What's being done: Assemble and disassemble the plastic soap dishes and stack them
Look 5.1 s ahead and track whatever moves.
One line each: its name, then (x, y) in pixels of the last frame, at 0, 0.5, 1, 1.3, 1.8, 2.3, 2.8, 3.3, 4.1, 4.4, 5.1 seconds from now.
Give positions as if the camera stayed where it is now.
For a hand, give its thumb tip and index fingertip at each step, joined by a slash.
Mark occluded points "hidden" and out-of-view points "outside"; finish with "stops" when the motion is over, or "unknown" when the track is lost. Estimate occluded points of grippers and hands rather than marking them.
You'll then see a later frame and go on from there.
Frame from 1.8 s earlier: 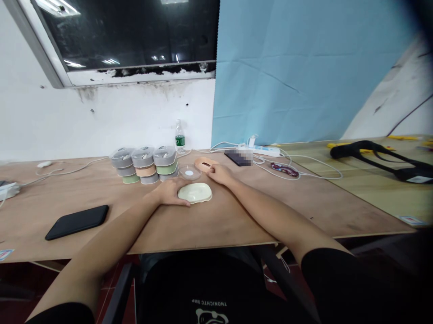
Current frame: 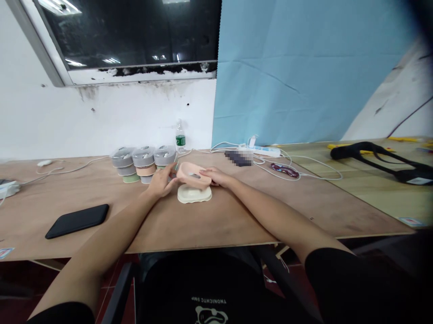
peach slotted soap dish body: (194, 176) (196, 184) (195, 190) stops
clear soap dish lid: (190, 172) (190, 172) (190, 172) (190, 172) (198, 169) (191, 169) (192, 174) (194, 179) stops
left hand: (178, 178)/(177, 164) (184, 188)/(183, 174) (187, 192)/(187, 182) (187, 192)/(187, 181) (187, 187)/(186, 182) (182, 180)/(176, 161) (182, 178)/(180, 165) (185, 189)/(183, 176) (185, 188)/(186, 176) (185, 192)/(186, 178) (187, 198)/(188, 176)
right hand: (198, 170)/(200, 177) (198, 179)/(204, 183) (199, 187)/(201, 184) (202, 174)/(200, 172) (201, 175)/(207, 170) (204, 163)/(205, 171) (203, 168)/(211, 182) (206, 174)/(212, 183) (202, 179)/(214, 181) stops

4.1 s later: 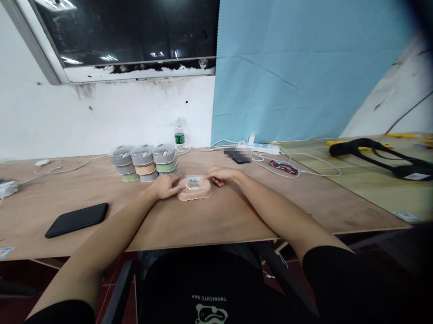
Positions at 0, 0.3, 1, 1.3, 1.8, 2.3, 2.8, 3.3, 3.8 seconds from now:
peach slotted soap dish body: (195, 189) (195, 189) (196, 187) (195, 181) (195, 176) (190, 173) stops
clear soap dish lid: (194, 180) (194, 181) (195, 179) (195, 173) (193, 169) (188, 166) stops
left hand: (184, 186)/(185, 174) (184, 190)/(185, 176) (187, 196)/(188, 175) (185, 184)/(182, 175) (187, 190)/(188, 179) (186, 188)/(186, 172) (183, 185)/(182, 173) stops
right hand: (201, 177)/(213, 179) (201, 177)/(212, 178) (201, 176)/(210, 178) (202, 170)/(212, 177) (203, 167)/(211, 180) (196, 182)/(200, 183) (196, 183)/(197, 181) stops

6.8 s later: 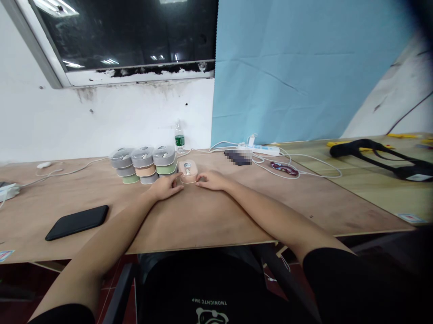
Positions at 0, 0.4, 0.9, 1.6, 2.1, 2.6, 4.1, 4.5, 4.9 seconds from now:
clear soap dish lid: (187, 167) (187, 167) (187, 167) (187, 167) (187, 167) (187, 167) (202, 162) (198, 159) (198, 159)
right hand: (197, 184)/(197, 182) (197, 184)/(197, 182) (197, 184)/(197, 182) (197, 184)/(197, 182) (197, 184)/(197, 182) (193, 180)/(190, 166) (206, 166)/(206, 163) (199, 170)/(197, 159) (194, 176)/(192, 175)

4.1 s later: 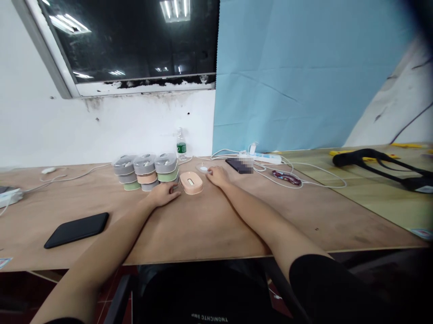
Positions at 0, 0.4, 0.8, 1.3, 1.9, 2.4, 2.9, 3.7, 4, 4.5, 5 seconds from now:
peach slotted soap dish body: (191, 183) (191, 183) (191, 180) (192, 177) (192, 177) (192, 175) (221, 157) (223, 164) stops
left hand: (180, 192)/(178, 186) (186, 197)/(188, 183) (187, 198)/(190, 186) (186, 195)/(188, 182) (186, 195)/(188, 184) (186, 198)/(189, 189) stops
right hand: (208, 173)/(208, 170) (200, 177)/(198, 166) (195, 183)/(194, 182) (193, 183)/(196, 181) (194, 179)/(196, 180) (199, 171)/(202, 178) (222, 157)/(222, 163) (225, 160)/(218, 167) (225, 161)/(217, 168) (215, 165)/(215, 170) (215, 172)/(216, 167)

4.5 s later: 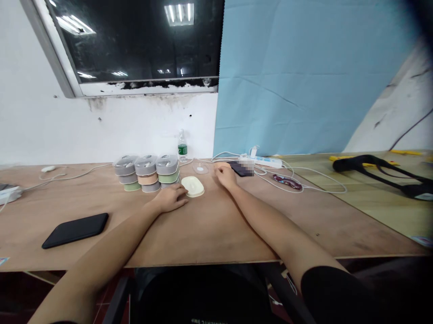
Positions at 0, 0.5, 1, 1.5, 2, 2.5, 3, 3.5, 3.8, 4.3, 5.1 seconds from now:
peach slotted soap dish body: (222, 167) (220, 166) (213, 167) (210, 167) stops
cream soap dish base tray: (193, 186) (193, 186) (193, 186) (193, 186) (194, 184) (222, 180) (225, 179) (220, 177) (223, 170) stops
right hand: (215, 168)/(216, 173) (215, 175)/(216, 170) (208, 176)/(204, 174) (209, 177)/(207, 168) (196, 199)/(192, 191) (224, 187)/(225, 187) (222, 182)/(224, 184) (220, 183)/(220, 184) (226, 175)/(222, 173) (195, 174)/(197, 163) (197, 174)/(202, 171)

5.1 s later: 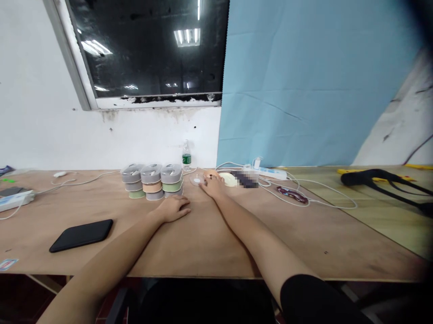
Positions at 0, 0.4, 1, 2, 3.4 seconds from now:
grey soap dish: (172, 176) (172, 176) (172, 176) hidden (188, 197)
clear soap dish lid: (171, 169) (171, 169) (171, 169) (194, 188) (198, 178)
right hand: (200, 183)/(206, 181) (192, 177)/(195, 166) (176, 183)/(177, 167) (200, 200)/(198, 183) (202, 183)/(202, 178)

